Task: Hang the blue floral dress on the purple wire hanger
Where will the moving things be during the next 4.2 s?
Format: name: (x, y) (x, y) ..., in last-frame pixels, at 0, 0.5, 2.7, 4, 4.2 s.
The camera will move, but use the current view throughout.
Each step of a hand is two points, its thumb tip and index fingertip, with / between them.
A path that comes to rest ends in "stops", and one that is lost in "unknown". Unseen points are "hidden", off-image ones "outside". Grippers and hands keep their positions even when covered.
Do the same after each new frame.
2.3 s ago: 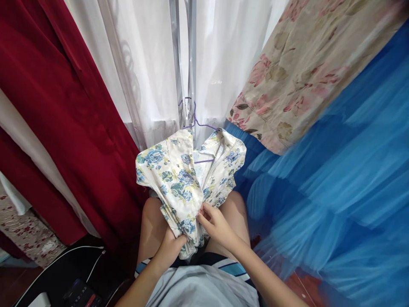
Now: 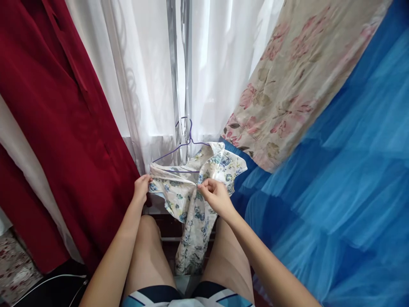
blue floral dress: (197, 200) (208, 194) (178, 209) (194, 199) (193, 199)
left hand: (151, 174)/(152, 178) (191, 181)/(194, 184) unknown
right hand: (200, 184)/(204, 191) (214, 210)/(216, 204) (206, 175)/(207, 179) unknown

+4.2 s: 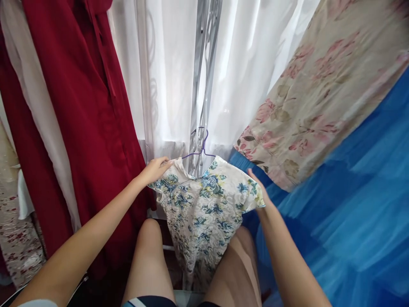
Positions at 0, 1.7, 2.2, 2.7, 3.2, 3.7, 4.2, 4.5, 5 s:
blue floral dress: (203, 209) (189, 226) (180, 216) (178, 211) (190, 206) (187, 206) (194, 207) (192, 205) (200, 211)
purple wire hanger: (202, 157) hidden (193, 160) stops
right hand: (254, 172)/(238, 182) (222, 239)/(214, 241) (193, 230)/(191, 235) (194, 228)/(197, 238) (189, 236)/(193, 248) (197, 163)/(198, 171) (197, 170)/(199, 177) (194, 180)/(198, 187) (206, 211)/(210, 220)

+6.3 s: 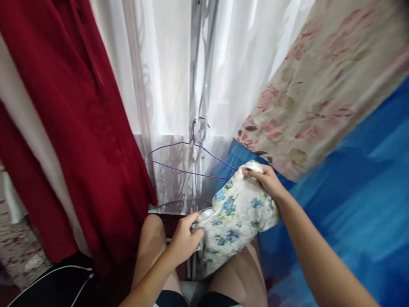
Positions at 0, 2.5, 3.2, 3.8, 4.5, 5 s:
blue floral dress: (233, 217) (199, 209) (199, 202) (198, 210) (197, 205) (210, 198)
purple wire hanger: (193, 156) (219, 148) (212, 143) (212, 158) stops
left hand: (200, 230)/(203, 225) (157, 165)/(172, 167) (168, 189)/(164, 177) (168, 221)/(166, 212) (182, 235)/(179, 220) (195, 241)/(192, 233)
right hand: (241, 173)/(244, 174) (256, 168)/(252, 173) (251, 152)/(251, 160) (231, 211)/(236, 203) (213, 225)/(213, 235) (210, 241)/(210, 250)

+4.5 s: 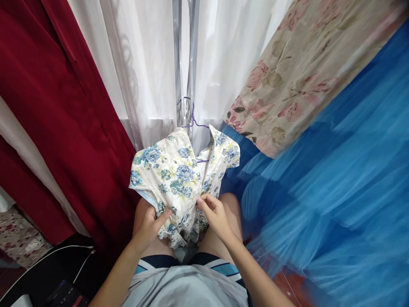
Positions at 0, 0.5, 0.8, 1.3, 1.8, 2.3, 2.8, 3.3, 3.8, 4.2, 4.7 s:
blue floral dress: (185, 183) (197, 176) (197, 176) (196, 175) (196, 176) (187, 181) (188, 183) (192, 184) (189, 188) (186, 181) (198, 182)
left hand: (171, 209)/(169, 198) (182, 213)/(180, 207) (195, 211)/(193, 210) (191, 213)/(190, 211) (193, 215)/(196, 216) (192, 216)/(195, 219) (191, 206)/(193, 205) (193, 139)/(194, 140) (185, 130)/(185, 135) (151, 124)/(152, 130) (137, 151)/(138, 159)
right hand: (200, 200)/(199, 207) (196, 212)/(196, 219) (197, 210)/(196, 215) (196, 206)/(195, 212) (199, 212)/(195, 214) (198, 144)/(196, 146) (198, 142)/(194, 144) (202, 148)/(196, 145) (192, 152)/(186, 151) (196, 172)/(191, 171) (205, 195)/(200, 194)

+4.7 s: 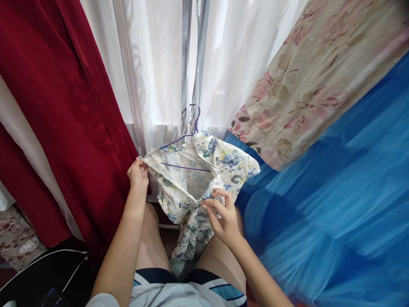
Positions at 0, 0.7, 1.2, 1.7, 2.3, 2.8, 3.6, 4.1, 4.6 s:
blue floral dress: (198, 192) (200, 191) (223, 202) (200, 227) (201, 261) (236, 232) (198, 196) (191, 186) (190, 196)
left hand: (139, 155)/(138, 164) (171, 178)/(169, 180) (212, 213)/(215, 218) (199, 209)/(201, 211) (205, 227)/(208, 229) (209, 250)/(210, 241) (142, 185)/(146, 188) (157, 127)/(162, 129) (162, 137)/(164, 141)
right hand: (205, 207)/(200, 205) (196, 214)/(192, 214) (231, 204)/(229, 205) (207, 227)/(205, 225) (211, 248)/(199, 242) (273, 182)/(270, 181) (219, 140)/(214, 139) unknown

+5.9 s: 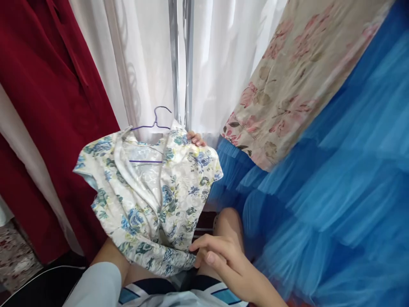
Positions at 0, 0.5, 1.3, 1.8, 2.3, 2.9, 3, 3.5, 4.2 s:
blue floral dress: hidden (161, 211) (166, 200) (174, 190) (173, 192) (172, 193) (173, 194) (173, 194) (186, 199)
right hand: (205, 256)/(189, 253) (186, 229)/(185, 239) (185, 220)/(187, 229) (177, 229)/(180, 237) (176, 227)/(178, 232) (176, 152)/(177, 158) (176, 154)/(176, 158) (175, 164)/(179, 169) (188, 197)/(191, 201)

